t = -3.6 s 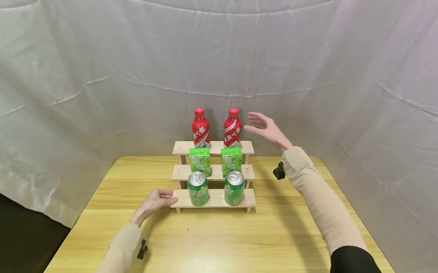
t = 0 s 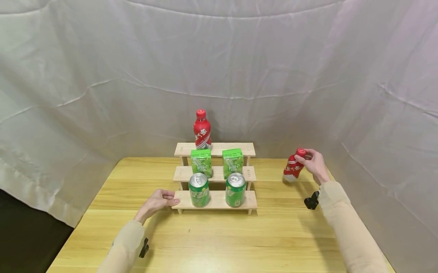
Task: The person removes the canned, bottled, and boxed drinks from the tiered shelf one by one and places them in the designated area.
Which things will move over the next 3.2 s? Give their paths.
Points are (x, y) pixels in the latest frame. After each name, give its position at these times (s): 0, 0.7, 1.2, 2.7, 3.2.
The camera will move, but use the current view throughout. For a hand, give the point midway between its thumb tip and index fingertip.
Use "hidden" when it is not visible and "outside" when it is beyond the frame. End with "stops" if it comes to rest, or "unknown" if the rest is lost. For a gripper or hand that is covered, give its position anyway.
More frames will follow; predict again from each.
right hand: (299, 153) (298, 159) (298, 160) (292, 136) (270, 121)

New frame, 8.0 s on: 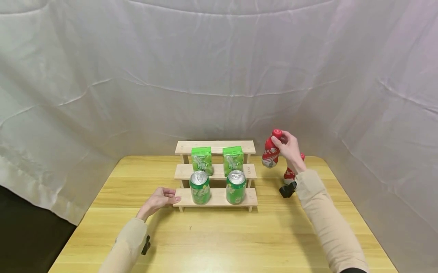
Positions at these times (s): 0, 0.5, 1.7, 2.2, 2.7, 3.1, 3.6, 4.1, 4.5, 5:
red drink bottle: (272, 149) (272, 163) (272, 169) stops
right hand: (276, 134) (276, 149) (276, 155) (277, 153) (270, 144) (248, 145) (237, 149) (234, 151) (235, 151) (243, 147)

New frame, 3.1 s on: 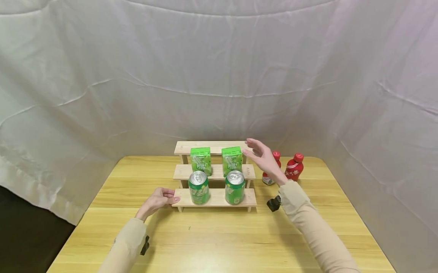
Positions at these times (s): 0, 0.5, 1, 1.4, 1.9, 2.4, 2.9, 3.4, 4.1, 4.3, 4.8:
green drink carton: (232, 161) (232, 161) (233, 161) (233, 161) (238, 158) (256, 155) (280, 161) (296, 171) (300, 184) (299, 186) (298, 187)
right hand: (247, 145) (236, 149) (233, 151) (234, 151) (242, 148) (261, 144) (285, 151) (302, 161) (306, 175) (305, 177) (302, 178)

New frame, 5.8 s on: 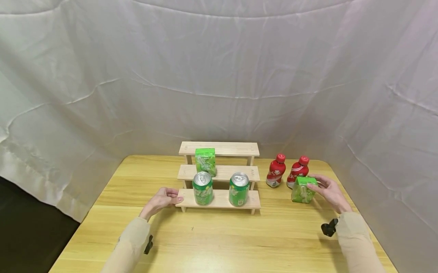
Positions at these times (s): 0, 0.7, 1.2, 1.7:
right hand: (309, 180) (312, 172) (299, 160) (273, 148)

